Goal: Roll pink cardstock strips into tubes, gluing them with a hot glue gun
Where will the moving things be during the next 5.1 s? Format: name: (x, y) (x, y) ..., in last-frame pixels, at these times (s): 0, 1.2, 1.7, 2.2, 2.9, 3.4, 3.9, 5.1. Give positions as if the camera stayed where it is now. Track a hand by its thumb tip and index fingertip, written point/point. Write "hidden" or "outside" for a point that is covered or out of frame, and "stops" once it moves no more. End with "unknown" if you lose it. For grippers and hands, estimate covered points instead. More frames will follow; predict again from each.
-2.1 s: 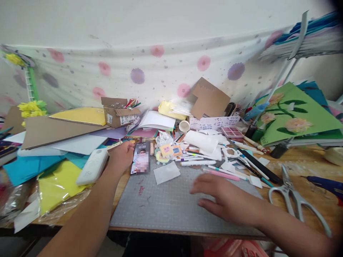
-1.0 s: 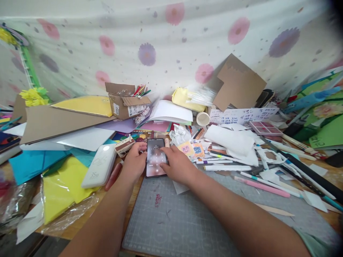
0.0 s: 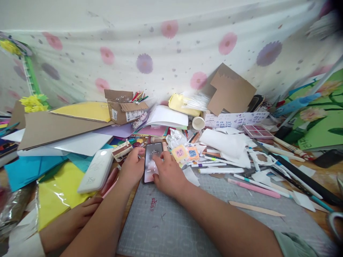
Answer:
left hand: (145, 156)/(145, 151) (139, 135)/(146, 135) (136, 133)/(141, 132) (129, 138)/(135, 134) (130, 137)/(136, 134) (132, 135)/(136, 133) (134, 132)/(138, 131) (138, 131)/(140, 130)
right hand: (155, 175)/(152, 159) (155, 177)/(155, 153) (161, 162)/(161, 145) (147, 154)/(146, 145) (167, 156)/(162, 157) (164, 164)/(159, 166) (165, 163)/(160, 164) (157, 169)/(150, 165)

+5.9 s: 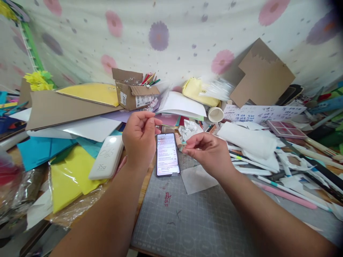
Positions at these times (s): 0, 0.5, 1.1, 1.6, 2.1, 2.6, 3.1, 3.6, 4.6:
right hand: (183, 149)/(189, 145) (189, 140)/(188, 146) (183, 152)/(175, 153) (180, 156)/(173, 158) (180, 158)/(174, 159) (179, 157)/(175, 157) (179, 156)/(175, 156) (179, 155)/(175, 152) (178, 156)/(176, 159)

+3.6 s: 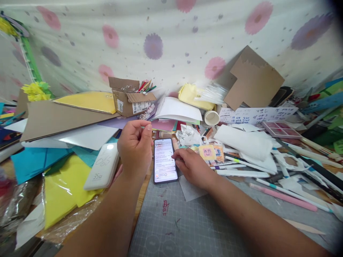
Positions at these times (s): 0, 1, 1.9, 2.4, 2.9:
right hand: (177, 161)/(173, 158) (176, 162)/(174, 164) (176, 161)/(174, 164) (178, 159)/(176, 162) (177, 159)/(177, 165)

